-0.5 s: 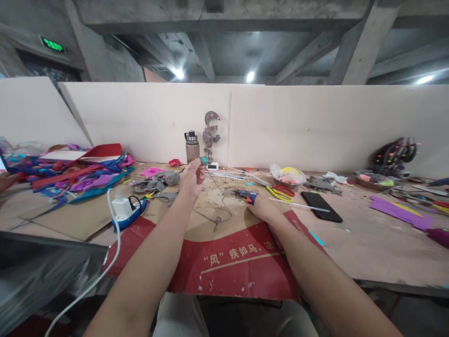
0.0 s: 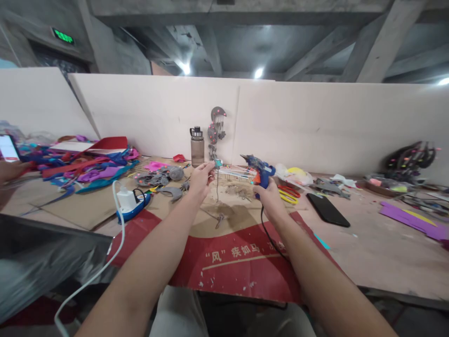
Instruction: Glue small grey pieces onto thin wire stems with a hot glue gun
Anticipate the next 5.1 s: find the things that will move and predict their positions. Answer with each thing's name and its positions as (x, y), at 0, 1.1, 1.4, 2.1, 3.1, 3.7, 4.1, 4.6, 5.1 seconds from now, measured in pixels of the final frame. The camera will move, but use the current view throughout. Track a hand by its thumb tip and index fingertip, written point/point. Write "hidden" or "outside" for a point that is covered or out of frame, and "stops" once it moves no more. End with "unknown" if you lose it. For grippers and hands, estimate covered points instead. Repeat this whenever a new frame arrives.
small teal and grey piece on thin wire: (217, 163) (223, 168) (225, 169) (226, 169) (224, 168) (235, 177) (237, 178) (239, 179) (241, 181)
blue hot glue gun: hidden (250, 175) (249, 176) (249, 176) (261, 175) (245, 194) stops
left hand: (217, 163)/(214, 166) (224, 167)/(221, 170) (225, 167)/(222, 169) (226, 168)/(223, 169) (224, 167)/(221, 169) (233, 176)/(232, 176) (237, 177)/(234, 179) (240, 178)/(239, 178) (241, 179)/(241, 181)

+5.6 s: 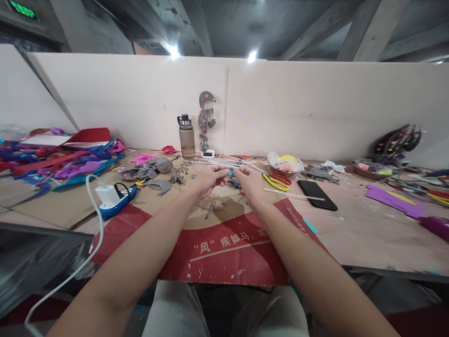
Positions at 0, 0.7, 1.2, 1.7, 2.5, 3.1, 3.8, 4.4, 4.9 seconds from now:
small teal and grey piece on thin wire: (231, 172) (234, 175) (233, 175) (234, 174) (230, 177) (227, 171) (199, 149) (211, 153) (212, 156)
blue hot glue gun: (236, 184) (236, 184) (236, 184) (236, 184) (236, 184) (236, 184) (236, 184) (250, 164) (239, 163)
left hand: (232, 172)/(231, 173) (234, 175)/(232, 175) (231, 179)/(230, 180) (231, 172)/(232, 176) (231, 177)/(229, 179) (226, 170)/(225, 172) (197, 148)/(195, 150) (209, 154)/(209, 155) (211, 156)/(209, 158)

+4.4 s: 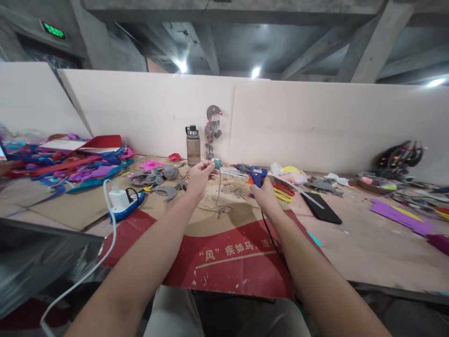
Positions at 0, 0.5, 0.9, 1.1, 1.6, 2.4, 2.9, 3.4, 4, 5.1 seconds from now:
small teal and grey piece on thin wire: (217, 163) (218, 165) (220, 166) (220, 167) (220, 166) (219, 167) (219, 164) (231, 173) (235, 178) (236, 184)
blue hot glue gun: (255, 175) (245, 173) (243, 174) (243, 174) (242, 175) (243, 174) (258, 181) (240, 194) stops
left hand: (216, 164)/(215, 165) (217, 166)/(216, 167) (219, 166)/(217, 167) (219, 166)/(217, 167) (220, 165)/(218, 167) (220, 165)/(218, 168) (218, 164)/(216, 166) (228, 175)/(227, 175) (235, 178)/(233, 180) (234, 184)/(232, 187)
right hand: (250, 186)/(253, 181) (240, 184)/(242, 178) unknown

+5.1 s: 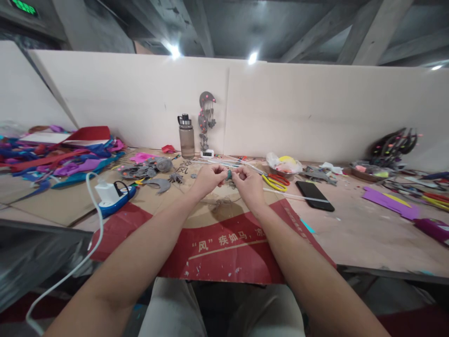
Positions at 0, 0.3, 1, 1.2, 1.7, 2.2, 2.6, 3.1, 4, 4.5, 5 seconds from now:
small teal and grey piece on thin wire: (229, 174) (232, 174) (231, 176) (230, 176) (230, 177) (227, 173) (228, 174) (223, 170) (204, 154) (208, 157) (211, 159)
blue hot glue gun: (233, 184) (233, 184) hidden hidden hidden hidden hidden hidden (249, 188) (247, 158) (241, 161)
left hand: (228, 175)/(226, 177) (231, 172)/(229, 176) (231, 177)/(231, 177) (230, 177)/(231, 177) (229, 178)/(230, 179) (225, 173)/(223, 175) (228, 174)/(225, 174) (222, 169)/(219, 171) (203, 155)/(200, 154) (208, 157)/(205, 158) (212, 158)/(208, 159)
right hand: (233, 173)/(233, 176) (236, 172)/(237, 177) (234, 175)/(236, 179) (233, 176)/(235, 179) (232, 177)/(232, 178) (231, 176)/(232, 173) (232, 174)/(232, 177) (230, 176)/(231, 175) (247, 191)/(252, 194) (243, 173)/(246, 164) unknown

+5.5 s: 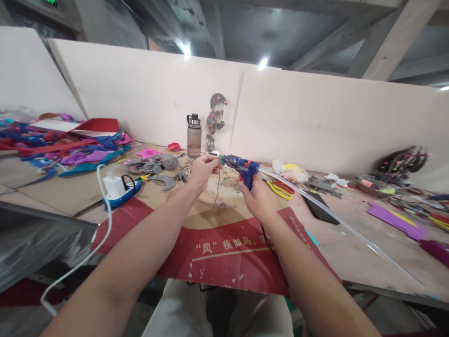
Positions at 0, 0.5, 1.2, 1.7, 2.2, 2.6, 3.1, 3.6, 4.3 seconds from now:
small teal and grey piece on thin wire: (221, 160) (221, 161) (221, 161) (220, 160) (223, 161) (228, 164) (231, 166) (232, 169) (233, 171)
blue hot glue gun: (245, 168) (246, 169) (245, 169) (249, 168) (257, 190) (246, 189) stops
left hand: (221, 161)/(219, 161) (222, 161)/(219, 161) (221, 162)/(219, 161) (220, 160)/(217, 160) (220, 162)/(220, 162) (222, 166)/(223, 166) (229, 168)/(227, 167) (230, 171)/(229, 170) (230, 173)/(231, 172)
right hand: (241, 181)/(242, 171) (241, 181)/(242, 170) (241, 182)/(242, 171) (242, 181)/(244, 172) (258, 190)/(264, 192) (224, 180)/(235, 171) (237, 169)/(237, 172) (239, 169)/(240, 172) (237, 170)/(234, 172)

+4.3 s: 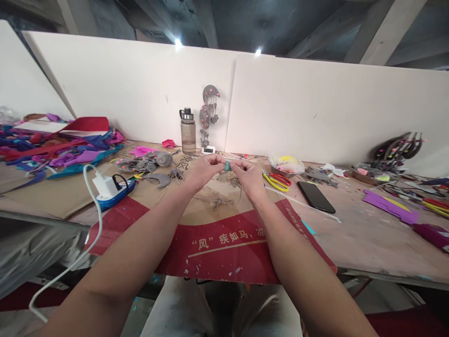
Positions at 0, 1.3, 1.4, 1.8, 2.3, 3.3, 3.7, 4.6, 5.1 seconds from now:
small teal and grey piece on thin wire: (227, 166) (237, 168) (237, 168) (236, 168) (230, 170) (226, 171) (226, 168) (209, 149) (214, 152)
blue hot glue gun: (239, 183) (239, 183) (239, 183) (239, 183) (239, 183) (239, 183) (239, 183) (250, 181) (254, 181)
left hand: (224, 168)/(225, 167) (221, 160)/(218, 160) (221, 161)/(218, 160) (216, 158)/(214, 156) (228, 172)/(230, 170) (223, 173)/(224, 174) (223, 170)/(223, 170) (208, 153)/(206, 152) (212, 154)/(211, 155)
right hand: (231, 164)/(229, 167) (241, 164)/(242, 170) (241, 164)/(242, 170) (240, 164)/(240, 169) (235, 170)/(234, 172) (232, 172)/(229, 165) (232, 171)/(232, 174) (238, 173)/(234, 177) (252, 189)/(253, 189)

